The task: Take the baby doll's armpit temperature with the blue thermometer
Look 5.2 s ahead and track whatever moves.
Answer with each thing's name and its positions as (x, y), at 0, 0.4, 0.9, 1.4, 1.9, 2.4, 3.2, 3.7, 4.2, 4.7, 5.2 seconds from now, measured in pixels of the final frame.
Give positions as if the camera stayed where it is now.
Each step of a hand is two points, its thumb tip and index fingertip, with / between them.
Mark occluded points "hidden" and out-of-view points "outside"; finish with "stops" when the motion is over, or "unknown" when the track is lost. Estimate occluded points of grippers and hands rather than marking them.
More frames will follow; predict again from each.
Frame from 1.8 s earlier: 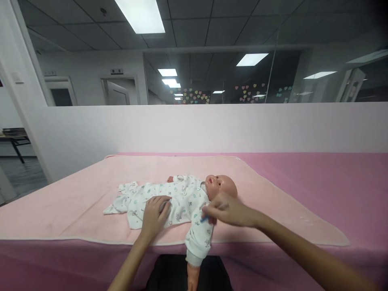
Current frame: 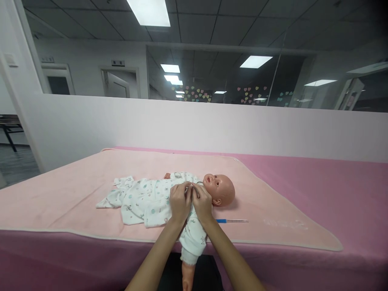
left hand: (191, 188)/(191, 185) (191, 190)/(193, 187) (193, 190)/(193, 188) (178, 192)/(181, 190) (182, 194)/(185, 193) (181, 193)/(184, 192) (164, 199)/(169, 197) (167, 198)/(170, 198) (168, 197)/(170, 198) (168, 196)/(171, 198) (165, 194)/(168, 193)
right hand: (196, 190)/(190, 185) (197, 189)/(193, 187) (199, 188)/(194, 188) (198, 193)/(191, 186) (187, 195)/(182, 191) (186, 194)/(183, 194) (184, 196)/(177, 192) (172, 201)/(170, 200) (172, 200)/(168, 201) (171, 199)/(168, 200) (184, 195)/(175, 190)

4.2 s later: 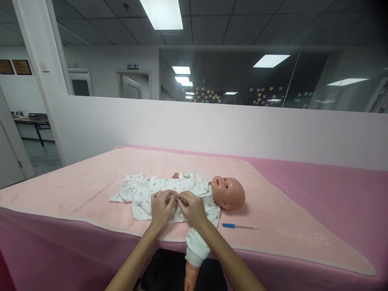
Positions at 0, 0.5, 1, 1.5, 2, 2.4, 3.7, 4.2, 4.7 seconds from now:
blue-capped thermometer: (240, 226) (240, 226) (240, 226) (240, 226) (239, 226) (241, 209) hidden hidden hidden
left hand: (176, 195)/(178, 197) (176, 195)/(179, 197) (173, 192)/(176, 192) (197, 187)/(199, 187) (192, 182)/(192, 187) (190, 161)/(190, 161) (162, 183)/(161, 178) (186, 171)/(185, 169) (187, 175)/(182, 177)
right hand: (180, 199)/(175, 199) (179, 198)/(176, 198) (192, 195)/(183, 189) (255, 217)/(250, 213) (254, 226)/(248, 223) (257, 215)/(252, 216) (211, 183)/(208, 188) (227, 178)/(223, 178) (236, 180)/(222, 182)

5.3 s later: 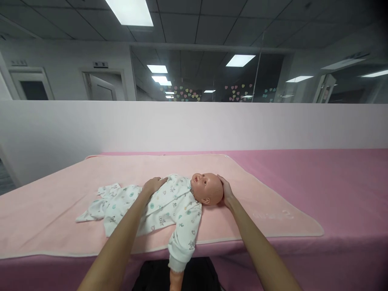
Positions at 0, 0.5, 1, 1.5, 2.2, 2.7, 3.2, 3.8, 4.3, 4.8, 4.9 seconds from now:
blue-capped thermometer: hidden hidden hidden hidden hidden hidden hidden hidden (189, 161) (156, 173) (156, 173)
left hand: (167, 178)/(163, 182) (167, 178)/(161, 179) (167, 178)/(161, 179) (167, 178)/(161, 179) (167, 178)/(162, 180) (184, 182)/(183, 181) (178, 170)/(178, 177) (173, 166)/(174, 172) (186, 199)/(186, 197) stops
right hand: (217, 175)/(209, 178) (217, 175)/(206, 178) (217, 175)/(207, 178) (218, 176)/(208, 178) (219, 175)/(212, 176) (218, 175)/(207, 178) (220, 170)/(217, 166) (183, 178)/(182, 177) (209, 158)/(207, 167) (186, 168)/(183, 175) (185, 169)/(182, 175)

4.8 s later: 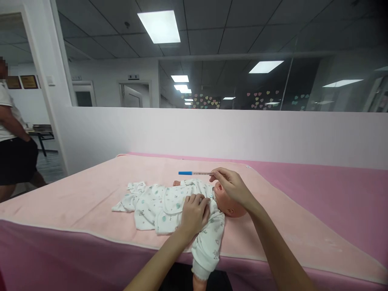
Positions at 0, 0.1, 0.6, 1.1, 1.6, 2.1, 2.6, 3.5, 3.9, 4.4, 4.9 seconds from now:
blue-capped thermometer: (196, 173) (195, 173) (240, 219) (260, 231) stops
left hand: (208, 206)/(211, 202) (208, 206)/(211, 202) (207, 206)/(210, 202) (206, 204)/(209, 200) (208, 184)/(207, 192) (206, 197)/(213, 194) (208, 190)/(211, 189) (207, 194)/(210, 192) (204, 194)/(206, 194) (203, 194)/(206, 195) (202, 195)/(203, 191)
right hand: (215, 172)/(210, 179) (214, 173)/(210, 179) (263, 223)/(256, 221) (233, 210)/(228, 205) (212, 201)/(207, 190) (210, 204)/(205, 197) (212, 197)/(206, 197) (210, 195)/(207, 192) (211, 196)/(207, 195) (212, 196)/(207, 194) (208, 196)/(206, 193)

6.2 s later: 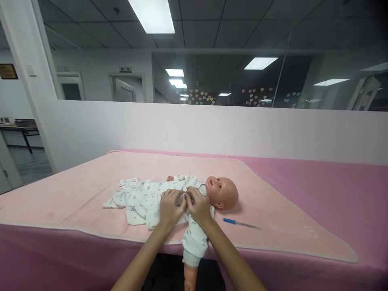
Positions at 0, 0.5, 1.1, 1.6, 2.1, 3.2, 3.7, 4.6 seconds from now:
left hand: (184, 198)/(186, 196) (184, 197)/(185, 197) (185, 197)/(185, 200) (185, 197)/(186, 194) (184, 196)/(184, 190) (182, 196)/(184, 197) (174, 205)/(174, 204) (163, 208)/(167, 200)
right hand: (190, 195)/(185, 194) (190, 195)/(187, 195) (189, 196)/(187, 196) (190, 194)/(186, 194) (190, 194)/(186, 194) (188, 195)/(184, 196) (190, 193)/(185, 193) (172, 204)/(170, 201)

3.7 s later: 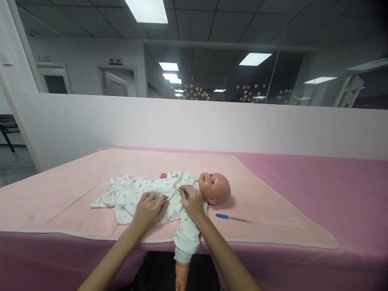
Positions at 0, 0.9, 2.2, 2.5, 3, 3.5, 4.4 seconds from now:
left hand: (166, 203)/(165, 202) (154, 206)/(158, 199) (158, 203)/(161, 202) (156, 205)/(162, 205) (159, 205)/(162, 202) (156, 203)/(155, 208) (146, 195)/(146, 195)
right hand: (182, 190)/(177, 190) (164, 203)/(162, 199) (164, 199)/(162, 198) (165, 199)/(162, 198) (166, 200)/(164, 201) (166, 199)/(164, 200) (174, 195)/(170, 195)

